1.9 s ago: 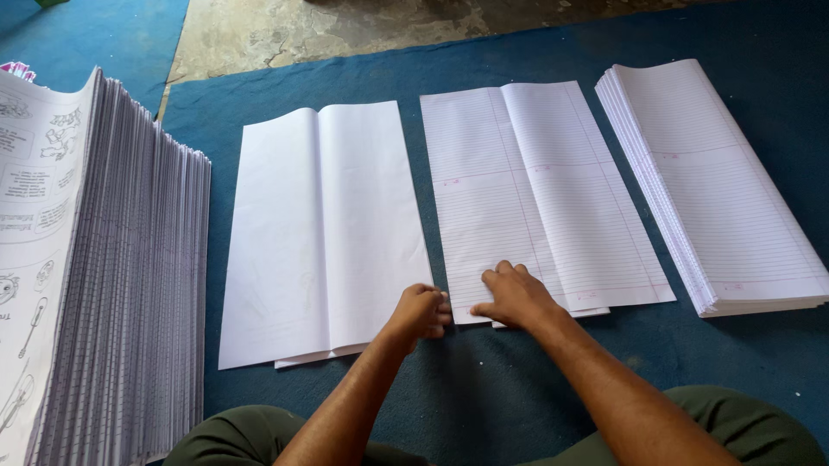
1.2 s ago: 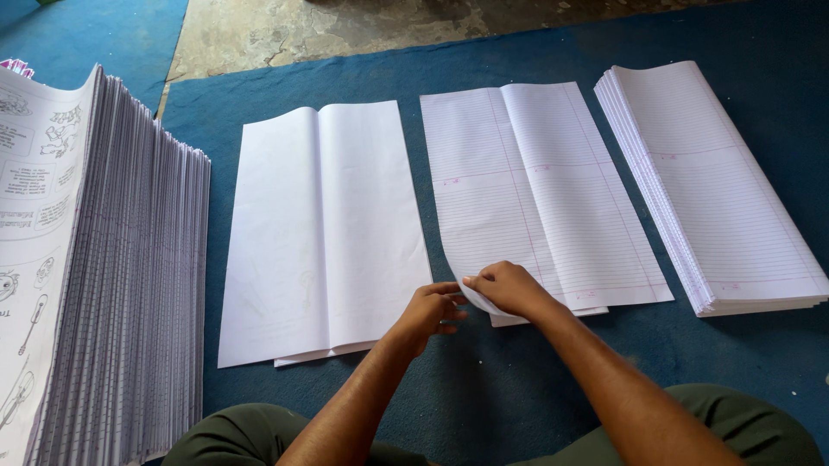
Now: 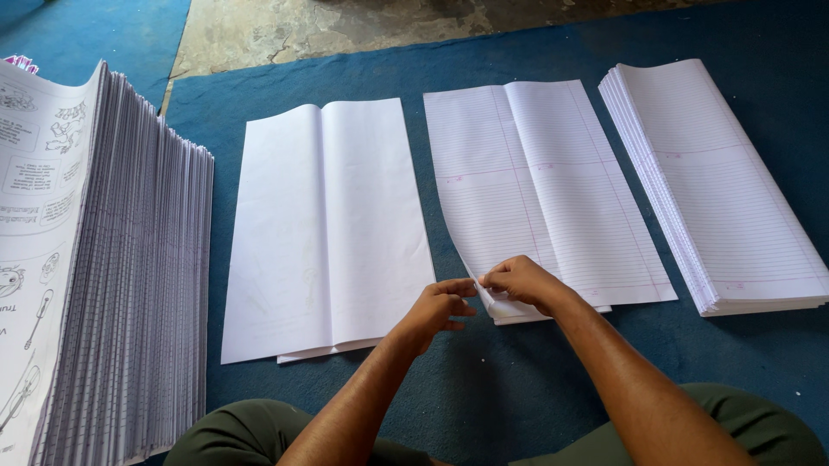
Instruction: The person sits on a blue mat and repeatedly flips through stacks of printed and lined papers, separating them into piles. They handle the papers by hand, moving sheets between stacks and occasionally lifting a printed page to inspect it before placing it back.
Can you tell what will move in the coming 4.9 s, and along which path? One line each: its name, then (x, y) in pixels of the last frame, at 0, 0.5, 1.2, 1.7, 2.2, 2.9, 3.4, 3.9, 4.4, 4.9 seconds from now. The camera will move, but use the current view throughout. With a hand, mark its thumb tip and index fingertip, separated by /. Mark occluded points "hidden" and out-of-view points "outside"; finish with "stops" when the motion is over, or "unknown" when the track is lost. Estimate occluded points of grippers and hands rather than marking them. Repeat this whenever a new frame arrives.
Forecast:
large lined paper sheet: (543, 194) (542, 194) (535, 196) (515, 195) (522, 201) (517, 204) (517, 205) (519, 206) stops
folded bundle of lined sheets: (718, 175) (718, 175) (718, 175) (718, 175) (718, 175) (707, 172) (700, 181) stops
left hand: (465, 305)/(470, 284) (466, 306)/(470, 283) (443, 276)/(439, 268) (447, 263)/(452, 275) (442, 289)/(435, 275) (437, 288)/(430, 280) (439, 288)/(431, 281) stops
right hand: (482, 281)/(487, 284) (485, 290)/(485, 288) (481, 285)/(497, 286) (528, 229)/(556, 243) (638, 236)/(674, 228) (674, 257)/(679, 257) (670, 260)/(681, 263) (657, 260)/(680, 254) (658, 256)/(678, 250) (670, 243)/(695, 233)

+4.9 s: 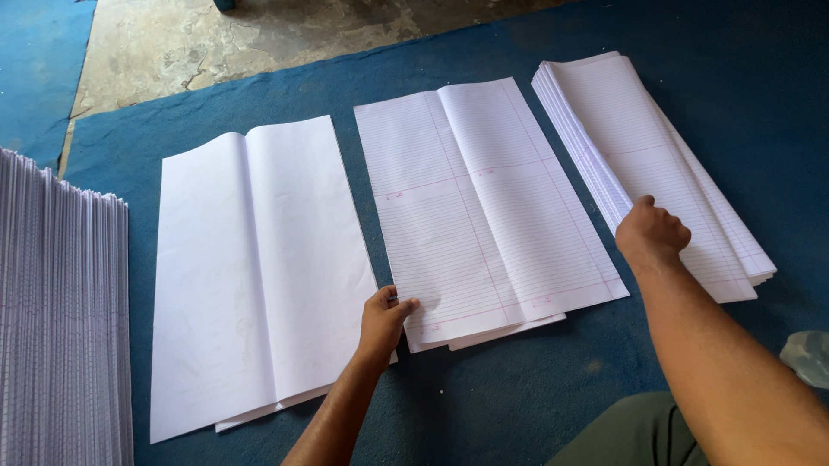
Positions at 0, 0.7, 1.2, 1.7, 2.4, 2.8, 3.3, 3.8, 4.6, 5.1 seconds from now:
large lined paper sheet: (483, 205) (478, 207) (443, 215) (439, 217) (438, 216) (439, 216) (435, 212) (433, 211) (494, 184) (517, 189)
folded bundle of lined sheets: (646, 173) (608, 156) (553, 168) (542, 179) (538, 180) (537, 183) (533, 187) (532, 189) (553, 186) hidden
left hand: (414, 300)/(407, 293) (412, 297)/(407, 290) (412, 297)/(406, 292) (412, 298)/(407, 293) (412, 299)/(406, 291) (408, 291)/(413, 299) (403, 290)/(408, 303) (407, 279)/(410, 294) (538, 236)/(531, 256) (523, 239)/(546, 256)
right hand: (628, 225)/(649, 212) (632, 173)/(638, 142) (584, 181)/(581, 156) (586, 202)/(592, 177) (584, 206)/(596, 180) (584, 209)/(600, 181) (580, 213)/(599, 186) (577, 216)/(599, 191) (569, 221)/(590, 198) (565, 198)/(570, 206)

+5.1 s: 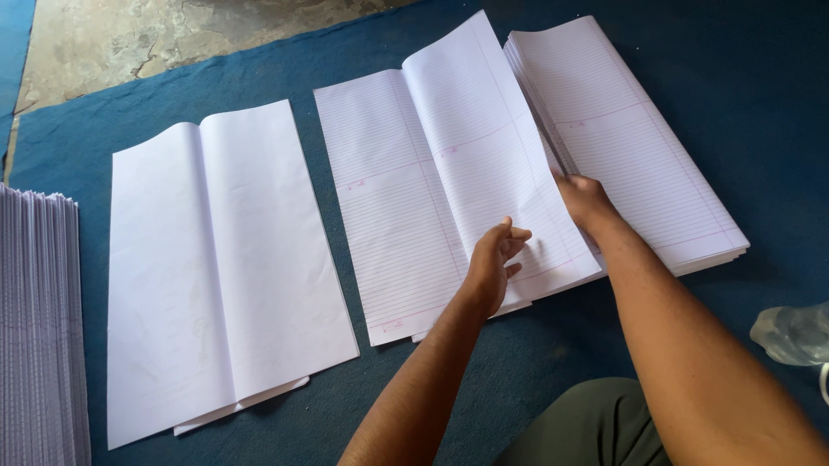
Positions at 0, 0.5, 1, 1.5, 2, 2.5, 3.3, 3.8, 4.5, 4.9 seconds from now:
large lined paper sheet: (499, 168) (498, 171) (499, 170) (489, 171) (492, 170) (488, 159) (420, 178) (445, 185) (457, 185) (458, 187)
left hand: (504, 221)/(529, 236) (463, 263)/(460, 254) (464, 261)/(465, 266) (477, 261)/(476, 264) (476, 267)/(467, 263) (451, 245)/(448, 257) (273, 298)/(290, 295) (224, 316)/(216, 316) (243, 329)/(210, 331) (246, 328)/(207, 331)
right hand: (548, 175)/(555, 184) (546, 199)/(549, 185) (546, 199)/(563, 181) (526, 205)/(549, 189) (528, 198)/(539, 205) (523, 191)/(524, 181) (460, 209)/(459, 198) (485, 223)/(484, 213) (498, 228)/(500, 215) (498, 228)/(502, 215)

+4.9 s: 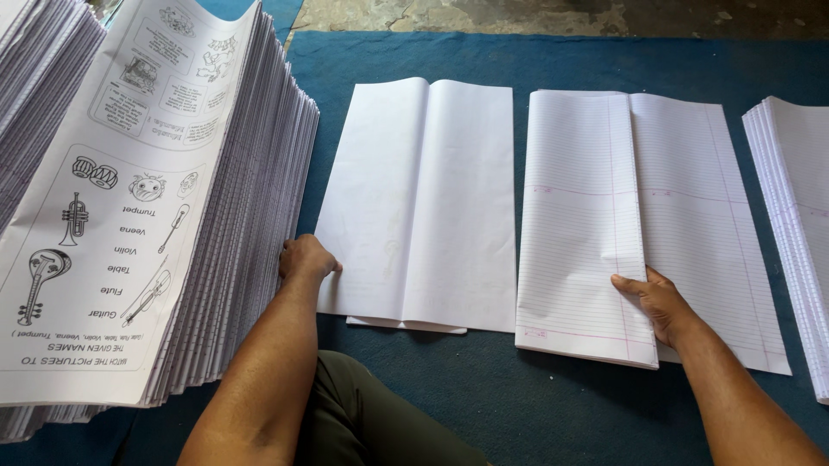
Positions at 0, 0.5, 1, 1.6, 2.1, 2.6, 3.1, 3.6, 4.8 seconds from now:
large lined paper sheet: (583, 223) (583, 222) (583, 220) (581, 218) (580, 216) (538, 192) (511, 226) (540, 183) hidden
white sheet printed with instruments: (416, 201) (416, 202) (417, 202) (417, 204) (419, 206) (426, 200) (466, 179) (477, 200) (482, 198)
left hand: (342, 264)/(310, 253) (340, 265)/(313, 253) (319, 246)/(312, 241) (343, 231)/(330, 228) (380, 199)/(364, 221) (435, 195)/(430, 201) (486, 216)/(480, 217) (412, 234)/(413, 239) (432, 235)/(433, 246)
right hand: (611, 278)/(615, 269) (611, 279)/(614, 269) (611, 277)/(615, 267) (608, 274)/(611, 264) (605, 267)/(606, 257) (566, 245)/(563, 235) (510, 253)/(508, 244) (516, 257)/(511, 242) (518, 251)/(509, 241)

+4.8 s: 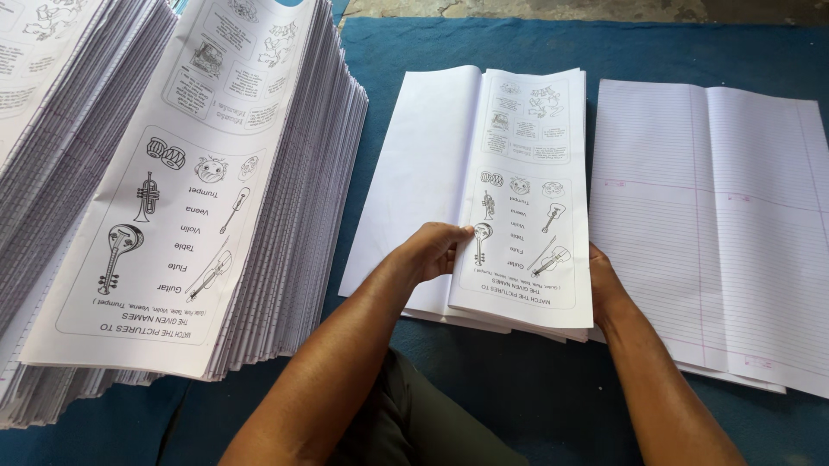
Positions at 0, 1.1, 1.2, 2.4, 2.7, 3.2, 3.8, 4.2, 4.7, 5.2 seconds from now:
white sheet printed with instruments: (527, 194) (521, 187) (522, 187) (572, 118) (592, 123) (635, 108) (634, 119) (627, 120) stops
left hand: (469, 229)/(469, 240) (472, 229)/(466, 237) (472, 228)/(465, 236) (505, 161)/(508, 155) (518, 169)/(524, 155) (531, 167)/(543, 156) (528, 172)/(538, 151) (531, 179)/(537, 185) (531, 166)/(532, 153) (522, 183)/(529, 184)
right hand: (558, 251)/(549, 240) (580, 227)/(560, 235) (591, 218)/(558, 228) (603, 230)/(603, 206) (609, 227)/(618, 200) (644, 194)/(662, 162) (635, 188)/(673, 154) (634, 194)/(645, 172) (649, 176)/(668, 149) (621, 200)/(646, 167)

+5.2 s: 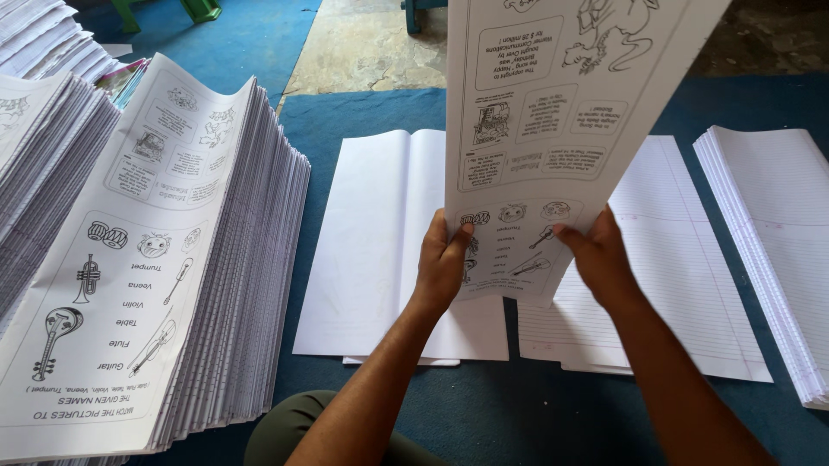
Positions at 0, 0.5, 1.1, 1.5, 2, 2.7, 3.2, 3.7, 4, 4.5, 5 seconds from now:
white sheet printed with instruments: (544, 162) (539, 155) (514, 155) (458, 190) (345, 190) (251, 205) (260, 211) (255, 212) (247, 212) stops
left hand: (466, 223)/(473, 223) (469, 227)/(468, 235) (455, 211)/(456, 223) (408, 208)/(408, 210) (294, 179)/(295, 190) (201, 203)/(193, 207) (220, 221)/(188, 210) (202, 224)/(173, 217) (186, 224)/(158, 221) (197, 222)/(152, 193) (211, 224)/(179, 182)
right hand: (555, 228)/(571, 197) (551, 241)/(565, 220) (549, 232)/(558, 205) (505, 245)/(507, 211) (396, 229)/(395, 200) (294, 239)/(306, 208) (302, 246)/(332, 202) (294, 251)/(336, 204) (285, 248)/(324, 201) (286, 255)/(330, 207) (292, 253)/(331, 208)

